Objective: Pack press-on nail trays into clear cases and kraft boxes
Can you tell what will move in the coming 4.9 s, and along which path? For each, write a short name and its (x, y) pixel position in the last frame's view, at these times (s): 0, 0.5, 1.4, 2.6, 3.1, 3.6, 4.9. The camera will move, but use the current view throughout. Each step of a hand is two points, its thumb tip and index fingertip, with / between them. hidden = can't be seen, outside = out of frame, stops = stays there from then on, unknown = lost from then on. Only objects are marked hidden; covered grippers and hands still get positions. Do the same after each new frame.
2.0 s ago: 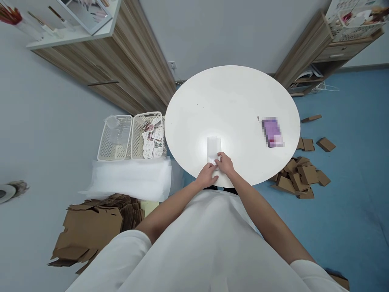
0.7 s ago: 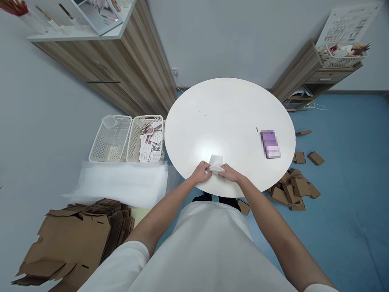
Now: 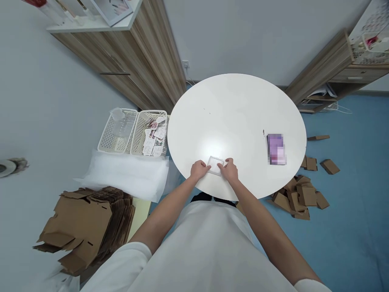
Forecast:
nail case wrapped in white foam: (215, 165) (215, 165) (180, 132) stops
brown kraft folding box: (76, 225) (76, 225) (76, 225) (76, 225) (76, 225) (78, 226) (57, 238)
left hand: (210, 167)/(205, 168) (210, 171)/(205, 168) (180, 142)/(175, 137) (169, 173)/(167, 166) (114, 216)/(111, 213) (108, 232)/(107, 228) (79, 246)/(92, 237)
right hand: (220, 164)/(225, 161) (222, 176)/(220, 168) (186, 144)/(186, 134) (182, 171)/(178, 163) (129, 199)/(131, 193) (107, 202)/(105, 200) unknown

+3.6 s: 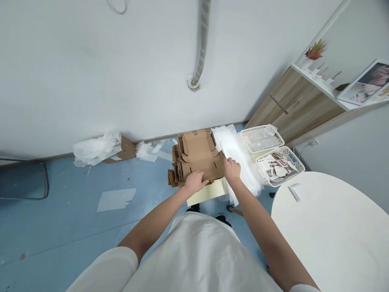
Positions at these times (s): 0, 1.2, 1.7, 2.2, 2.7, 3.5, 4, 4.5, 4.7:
brown kraft folding box: (201, 156) (206, 155) (211, 150) (243, 156) (336, 247) (332, 267) (336, 267) (327, 262) (329, 262)
left hand: (208, 181)/(205, 176) (210, 175)/(211, 177) (201, 173)/(189, 154) (215, 164)/(217, 154) (290, 217)/(301, 213) (297, 235)/(301, 230) (301, 261)/(314, 251) (296, 254)/(306, 258) (301, 259)/(315, 258)

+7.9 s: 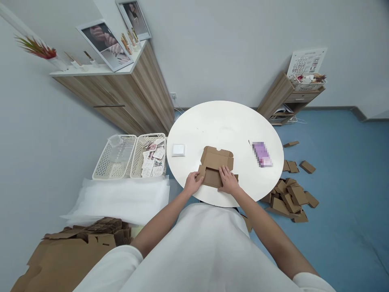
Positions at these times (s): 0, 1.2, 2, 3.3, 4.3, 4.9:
brown kraft folding box: (216, 168) (215, 169) (218, 168) (220, 168) (225, 167) (226, 159)
left hand: (202, 178)/(199, 174) (204, 180)/(199, 169) (207, 189)/(207, 165) (212, 190)/(211, 166) (214, 184)/(211, 176) (217, 177)/(213, 168)
right hand: (219, 191)/(219, 168) (219, 193)/(218, 169) (238, 180)/(246, 174) (231, 178)/(233, 170) (236, 181)/(239, 177) (242, 172)/(239, 169)

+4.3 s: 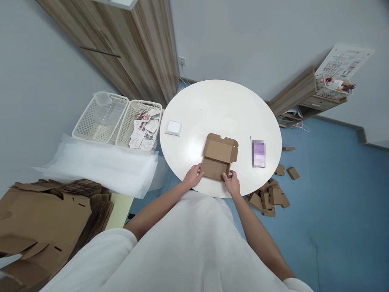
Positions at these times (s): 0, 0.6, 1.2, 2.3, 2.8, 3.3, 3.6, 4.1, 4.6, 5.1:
nail case wrapped in white foam: (174, 127) (174, 127) (174, 127) (172, 126) (197, 141) (226, 159) (227, 160) (228, 154) stops
brown kraft folding box: (218, 158) (222, 151) (224, 147) (224, 147) (224, 147) (224, 147) (224, 147) (224, 149) (223, 142) (221, 153)
left hand: (203, 173)/(202, 163) (207, 166)/(206, 156) (204, 162)/(200, 151) (171, 134)/(171, 129) (192, 148)/(191, 142) (217, 162)/(216, 155) (219, 164)/(217, 160) (210, 133)/(209, 138) (205, 131)/(212, 137) (204, 137)/(208, 144)
right hand: (225, 174)/(229, 171) (234, 167)/(231, 164) (241, 166)/(243, 162) (179, 135)/(181, 130) (203, 152)/(204, 144) (226, 166)/(226, 156) (223, 167)/(222, 159) (247, 146)/(237, 148) (248, 140)/(236, 138) (247, 147)/(235, 149)

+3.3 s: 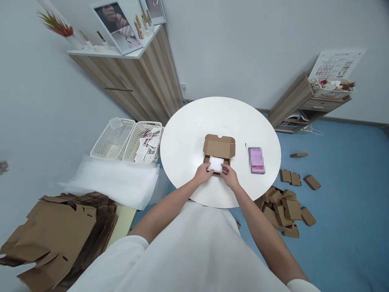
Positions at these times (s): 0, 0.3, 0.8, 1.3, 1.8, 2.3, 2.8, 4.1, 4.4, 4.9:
brown kraft folding box: (218, 156) (218, 156) (219, 157) (216, 151) (215, 161) stops
left hand: (212, 170)/(211, 164) (214, 172)/(213, 169) (202, 143)/(204, 148) (197, 141)/(206, 147) (196, 147)/(202, 153) (203, 166)/(198, 160) (202, 175)/(203, 164) (202, 161)/(203, 155) (202, 163)/(204, 156) (201, 162)/(200, 159)
right hand: (221, 174)/(221, 164) (219, 175)/(218, 167) (240, 152)/(232, 155) (239, 145)/(230, 146) (239, 152)/(229, 156) (228, 170)/(229, 167) (227, 178)/(227, 169) (230, 155)/(228, 162) (230, 156)/(228, 162) (229, 167)/(228, 160)

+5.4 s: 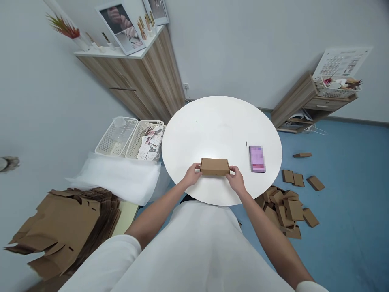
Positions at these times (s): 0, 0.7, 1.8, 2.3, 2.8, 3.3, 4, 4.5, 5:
brown kraft folding box: (215, 166) (212, 174) (232, 179) (303, 218) (307, 218) (307, 218) hidden hidden hidden
left hand: (201, 173)/(201, 165) (206, 181)/(201, 171) (227, 184)/(225, 170) (320, 222)/(316, 201) (300, 207)/(295, 196) (231, 173)/(228, 166) (163, 180)/(161, 176) (142, 167)/(140, 163) (147, 146)/(146, 139)
right hand: (228, 175)/(228, 168) (220, 182)/(225, 173) (245, 194)/(253, 187) (332, 239)/(342, 244) (325, 235)/(334, 239) (258, 177)/(262, 169) (185, 173)/(184, 170) (161, 162)/(162, 160) (148, 143)/(151, 139)

